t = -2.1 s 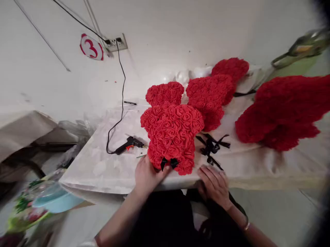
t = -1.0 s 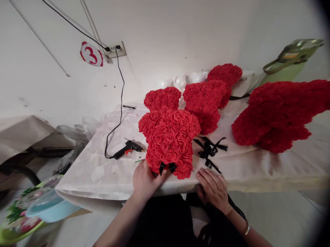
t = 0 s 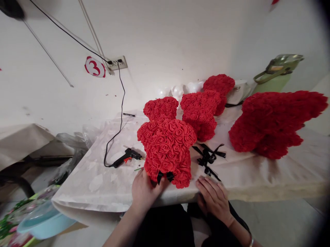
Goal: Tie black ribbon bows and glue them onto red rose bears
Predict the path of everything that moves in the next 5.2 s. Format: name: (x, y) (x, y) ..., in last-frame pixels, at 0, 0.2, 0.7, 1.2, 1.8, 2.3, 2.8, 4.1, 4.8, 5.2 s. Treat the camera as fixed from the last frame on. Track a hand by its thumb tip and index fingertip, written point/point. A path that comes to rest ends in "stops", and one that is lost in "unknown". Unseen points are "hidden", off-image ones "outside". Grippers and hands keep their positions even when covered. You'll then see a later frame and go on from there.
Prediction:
red rose bear: (167, 151) (167, 151) (167, 152) (168, 152) (151, 151) (110, 111) (130, 123) (128, 121) stops
red rose bear: (161, 109) (161, 109) (161, 109) (161, 109) (161, 109) (161, 109) (161, 109) (165, 122) (164, 194) (167, 194)
left hand: (162, 175)/(154, 172) (162, 176)/(154, 171) (162, 176)/(154, 170) (161, 177)/(154, 171) (143, 175)/(141, 168) (116, 135)/(115, 134) (130, 141)/(128, 138) (160, 118)/(155, 103) (168, 146)/(165, 145) (135, 173)/(136, 153)

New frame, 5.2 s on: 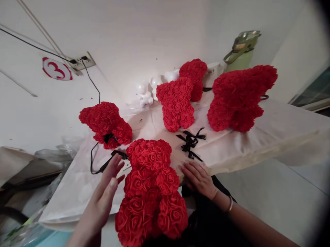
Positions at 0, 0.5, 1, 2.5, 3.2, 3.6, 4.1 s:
red rose bear: (151, 189) (154, 195) (163, 183) (153, 181) stops
black ribbon bow: (190, 152) (190, 152) (190, 152) (158, 186) (158, 200) (156, 194) (156, 198)
left hand: (113, 177)/(116, 157) (135, 222)/(126, 181) (132, 203)/(134, 176) (151, 198)/(150, 207) (125, 214)/(138, 203) (103, 171)/(105, 170) (117, 167)/(110, 167)
right hand: (188, 177)/(181, 168) (194, 202)/(182, 177) (197, 170)/(195, 158) (158, 208)/(159, 199) (169, 209)/(170, 220) (170, 196)/(166, 203) (170, 199)/(164, 208)

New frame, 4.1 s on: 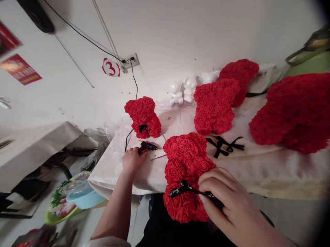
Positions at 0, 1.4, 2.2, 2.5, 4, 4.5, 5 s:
black ribbon bow: (187, 189) (187, 193) (186, 194) (185, 193) (189, 163) (192, 163) (186, 164)
black hot glue gun: (146, 147) (169, 164) (150, 149) (143, 150) (153, 153) stops
left hand: (146, 152)/(140, 151) (165, 173)/(154, 161) (149, 161)/(139, 153) (143, 157)/(135, 156) (183, 161)/(182, 162) (186, 173)/(187, 161) (190, 182)/(183, 173)
right hand: (207, 192)/(202, 197) (205, 194)/(205, 205) (206, 194)/(206, 203) (205, 194)/(203, 201) (202, 195)/(197, 191) (202, 193)/(199, 188) (201, 196)/(197, 192)

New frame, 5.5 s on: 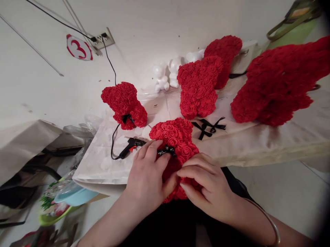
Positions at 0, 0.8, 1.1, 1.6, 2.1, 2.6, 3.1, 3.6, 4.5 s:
red rose bear: (174, 156) (174, 156) (174, 156) (174, 156) (174, 156) (174, 156) (174, 156) (174, 156) (167, 152)
black ribbon bow: (168, 151) (170, 152) (170, 152) (170, 152) (169, 153) (171, 153) (170, 152) (171, 151) (163, 181)
left hand: (173, 172)/(170, 157) (170, 167)/(168, 165) (169, 164)/(171, 156) (167, 168)/(169, 158) (170, 170)/(173, 161) (177, 177)/(173, 153) (175, 177)/(172, 156) (170, 175)/(164, 149) (163, 192)/(154, 160)
right hand: (185, 178)/(179, 177) (185, 178)/(180, 177) (184, 179)/(180, 177) (185, 178)/(180, 178) (185, 178)/(180, 177) (185, 178)/(181, 177) (185, 179)/(180, 178) (186, 179)/(181, 176) (205, 176)/(199, 148)

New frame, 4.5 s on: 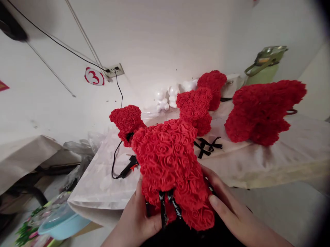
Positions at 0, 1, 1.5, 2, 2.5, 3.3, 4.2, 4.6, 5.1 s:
red rose bear: (171, 170) (153, 118) (155, 113) (158, 113) stops
red rose bear: (195, 110) (195, 110) (195, 110) (195, 110) (195, 112) (191, 105) (178, 182) (180, 185) (180, 185)
black ribbon bow: (167, 202) (158, 139) (158, 123) (162, 122) stops
left hand: (167, 215)/(157, 179) (157, 138)/(154, 133) (156, 124)/(153, 123) (176, 131)/(163, 122) (196, 98)/(182, 88) (185, 86)/(177, 80) (164, 139)/(160, 136) (144, 176)/(142, 169) (148, 181)/(147, 174)
right hand: (207, 196)/(199, 168) (197, 180)/(192, 168) (203, 180)/(193, 171) (203, 180)/(194, 171) (206, 179)/(196, 171) (207, 181)/(197, 171) (205, 181)/(196, 173) (212, 171)/(206, 163) (210, 149)/(210, 152)

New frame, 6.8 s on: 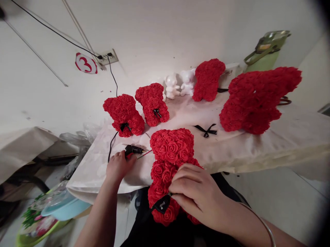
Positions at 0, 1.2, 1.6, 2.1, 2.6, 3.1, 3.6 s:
black ribbon bow: (163, 202) (166, 195) (168, 192) (160, 187) (165, 191) (172, 174) (159, 170)
black hot glue gun: (132, 150) (142, 162) (123, 146) (129, 148) stops
left hand: (134, 156)/(126, 153) (139, 166)/(130, 156) (125, 153)/(115, 150) (129, 152)/(125, 149) (162, 187)/(161, 192) (169, 168)/(169, 169) (155, 169)/(153, 159)
right hand: (172, 192)/(170, 196) (177, 184)/(175, 189) (178, 184)/(175, 186) (174, 186)/(174, 190) (175, 195)/(169, 191) (186, 166)/(180, 152) (181, 169)/(180, 150)

